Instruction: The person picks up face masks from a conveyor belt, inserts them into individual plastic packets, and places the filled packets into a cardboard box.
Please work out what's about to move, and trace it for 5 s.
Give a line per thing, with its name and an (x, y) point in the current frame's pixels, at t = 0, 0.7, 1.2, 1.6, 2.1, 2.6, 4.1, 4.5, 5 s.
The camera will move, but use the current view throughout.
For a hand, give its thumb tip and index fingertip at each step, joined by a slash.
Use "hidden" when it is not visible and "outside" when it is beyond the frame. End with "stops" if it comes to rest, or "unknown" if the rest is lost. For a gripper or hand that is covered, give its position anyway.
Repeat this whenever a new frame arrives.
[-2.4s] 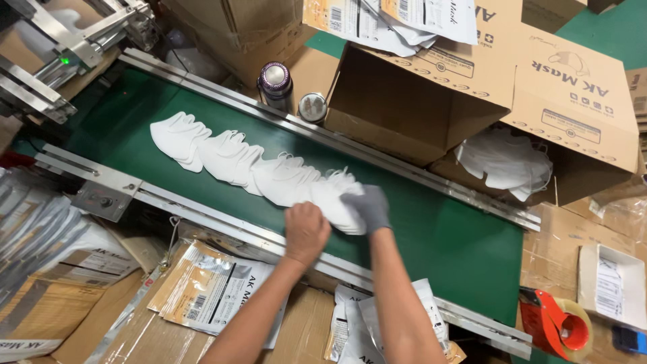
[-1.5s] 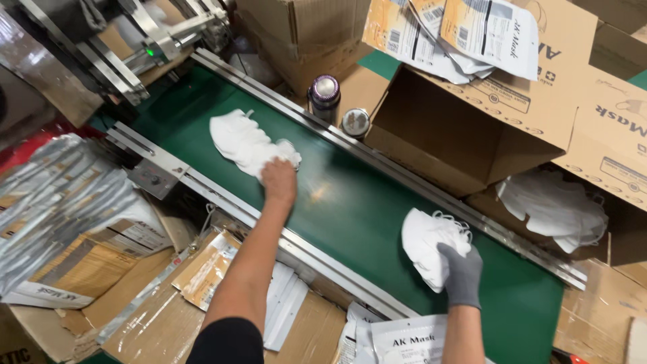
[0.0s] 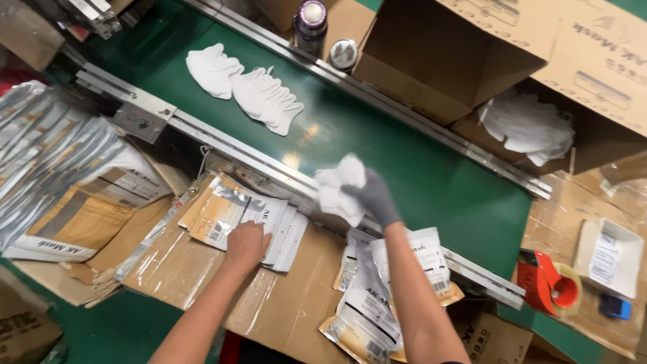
stack of white face masks: (341, 189) (308, 240) (342, 233) hidden hidden hidden hidden hidden hidden
white and orange mask packet: (233, 216) (239, 220) (367, 186) (352, 219) (342, 289) (289, 253) (352, 255) (361, 258) (373, 293)
white and orange mask packet: (422, 265) (422, 265) (422, 265) (422, 265) (422, 265) (414, 257) (361, 273) (389, 270) (378, 248)
white and orange mask packet: (364, 316) (364, 316) (364, 316) (364, 316) (364, 316) (364, 316) (332, 318) (345, 306) (363, 327)
left hand: (264, 236)/(260, 234) (275, 225)/(274, 222) (328, 229)/(306, 206) (333, 263)/(339, 245) (355, 262)/(353, 253) (291, 207)/(290, 210) (339, 316)/(341, 250) (358, 299)/(347, 258) (358, 317)/(360, 276)
right hand: (347, 179)/(357, 165) (314, 241)/(316, 224) (357, 229)/(356, 223) (348, 230)/(350, 212) (356, 272)/(363, 265) (403, 294)/(414, 285) (391, 311)/(388, 303) (371, 299)/(389, 289) (386, 286)/(387, 271)

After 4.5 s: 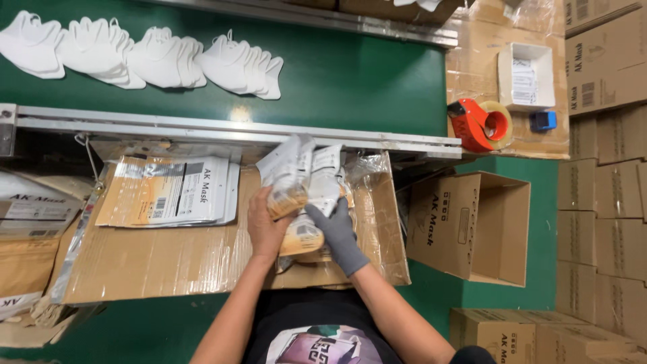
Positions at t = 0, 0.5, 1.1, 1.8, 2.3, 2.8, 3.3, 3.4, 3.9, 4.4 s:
white and orange mask packet: (286, 180) (309, 203) (308, 197) (476, 233) (447, 247) (447, 244) hidden hidden hidden hidden
white and orange mask packet: (322, 180) (300, 165) (292, 154) (506, 194) hidden hidden hidden hidden hidden hidden
white and orange mask packet: (301, 231) (318, 238) (310, 235) (483, 257) hidden hidden hidden hidden hidden hidden
stack of white face masks: (241, 67) (241, 67) (241, 67) (241, 67) (241, 67) (241, 67) (241, 67) (290, 93) (282, 86) (253, 86)
left hand: (301, 217)/(273, 187) (307, 231)/(294, 196) (290, 204)/(276, 179) (269, 182)/(264, 176) (301, 170)/(297, 165) (290, 175)/(287, 170) (262, 111)/(259, 107) (260, 101)/(251, 91) (295, 117)/(283, 103) (274, 116)/(270, 116)
right hand: (309, 209)/(325, 193) (313, 190)/(313, 178) (306, 186)/(303, 169) (487, 226)/(485, 220) (451, 238)/(457, 240) (450, 225)/(456, 218) (338, 81)/(357, 96) (296, 81)/(323, 80) (290, 73)/(320, 64) (237, 71)/(258, 56)

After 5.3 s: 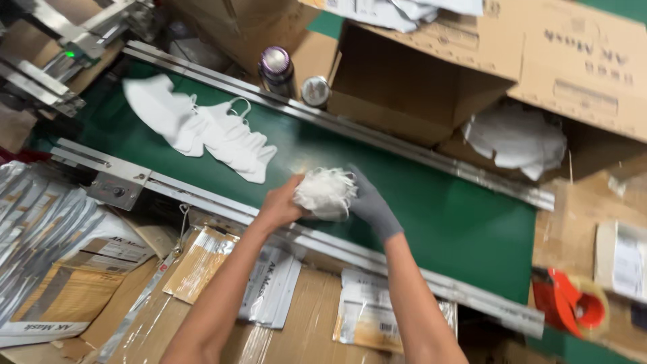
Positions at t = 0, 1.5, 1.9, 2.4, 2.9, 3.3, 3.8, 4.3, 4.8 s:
stack of white face masks: (326, 192) (329, 264) (298, 290) (315, 316) hidden hidden hidden hidden hidden
white and orange mask packet: (227, 275) (233, 264) (229, 275) (316, 226) (339, 269) (352, 292) (358, 301) (376, 307) (376, 307)
stack of white face masks: (238, 142) (238, 142) (238, 142) (238, 142) (238, 142) (238, 142) (238, 142) (337, 177) (352, 157)
left hand: (310, 213)/(303, 180) (271, 271)/(270, 263) (265, 290)/(264, 287) (314, 299)/(299, 270) (333, 338)/(330, 316) (349, 331)/(344, 323) (338, 303)/(327, 295) (286, 167)/(276, 156) (267, 134)/(259, 128)
right hand: (338, 190)/(356, 158) (337, 266)/(341, 247) (302, 284)/(311, 273) (341, 287)/(339, 269) (342, 302)/(341, 293) (350, 329)/(355, 321) (391, 334)/(402, 332) (360, 167)/(373, 185) (358, 165)/(362, 155)

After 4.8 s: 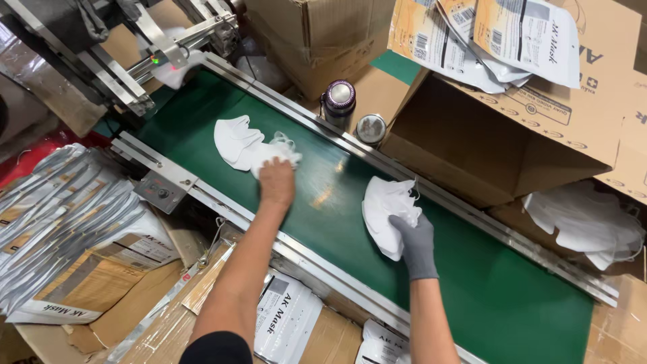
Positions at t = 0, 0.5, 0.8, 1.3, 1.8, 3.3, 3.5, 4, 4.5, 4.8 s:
stack of white face masks: (390, 214) (349, 251) (395, 277) (386, 259) (333, 194) (324, 325) (311, 322) (282, 325) outside hidden
white and orange mask packet: (263, 306) (263, 306) (263, 306) (263, 306) (263, 306) (233, 310) (240, 302) (231, 307) (294, 334) (355, 325)
left hand: (301, 171)/(293, 163) (347, 241)/(321, 213) (350, 265)/(336, 234) (284, 166)/(278, 145) (336, 211)/(334, 203) (274, 312)/(270, 309) (278, 307)/(280, 307) (284, 329)/(280, 316) outside/(346, 360) outside/(352, 343)
right hand: (393, 218)/(397, 206) (352, 252)/(359, 235) (395, 263)/(413, 252) (393, 263)/(405, 250) (374, 212)/(374, 193) (342, 299)/(344, 279) (332, 305)/(327, 292) (303, 309)/(298, 302) (327, 363)/(337, 342) (343, 353)/(350, 332)

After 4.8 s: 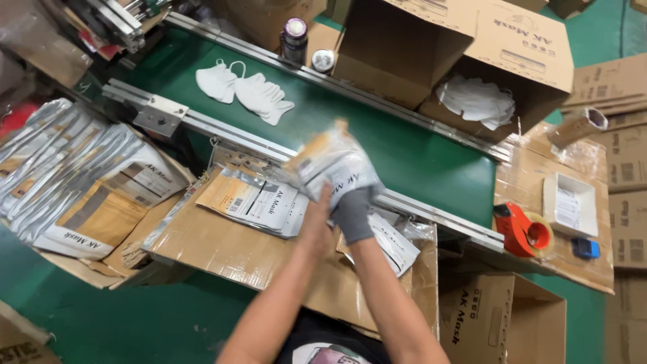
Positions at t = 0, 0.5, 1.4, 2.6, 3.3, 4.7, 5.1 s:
white and orange mask packet: (389, 246) (389, 246) (374, 255) hidden hidden hidden hidden
white and orange mask packet: (332, 167) (316, 210) (462, 246) (344, 139) stops
stack of white face masks: (264, 98) (264, 98) (264, 98) (297, 76) (320, 65) (347, 105) (348, 116)
left hand: (325, 185)/(331, 176) (308, 168)/(307, 167) (365, 258)/(348, 246) (323, 125)/(317, 117) (318, 122)/(319, 119) (311, 129)/(295, 108) (312, 137)/(301, 120)
right hand: (326, 190)/(329, 176) (342, 194)/(348, 184) (458, 258)/(459, 243) (362, 140)/(361, 140) (328, 112)/(329, 108) (356, 147)/(367, 142) (362, 139)/(371, 133)

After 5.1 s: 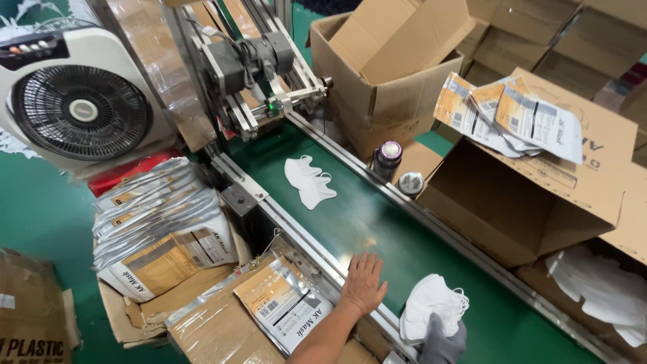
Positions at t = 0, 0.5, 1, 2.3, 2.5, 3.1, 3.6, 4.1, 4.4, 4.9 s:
stack of white face masks: (433, 307) (426, 305) (424, 306) (402, 250) (392, 270) (394, 285) (373, 320) (345, 362) outside outside
white and orange mask packet: (283, 303) (283, 303) (283, 303) (283, 303) (283, 303) (283, 303) (270, 309) (283, 314) (331, 359) (399, 345)
left hand: (385, 284)/(379, 260) (379, 280)/(372, 257) (377, 283)/(372, 265) (384, 263)/(386, 245) (385, 275)/(383, 255) (386, 299)/(383, 261) (305, 324)/(305, 325) (319, 332)/(318, 333) outside outside/(369, 343)
right hand: (443, 307)/(457, 303) (445, 303)/(460, 300) (437, 300)/(452, 296) (420, 273)/(430, 251) (393, 285)/(402, 257) (394, 288)/(408, 265) (384, 321)/(391, 310) (356, 352)/(352, 345) outside/(374, 358) outside

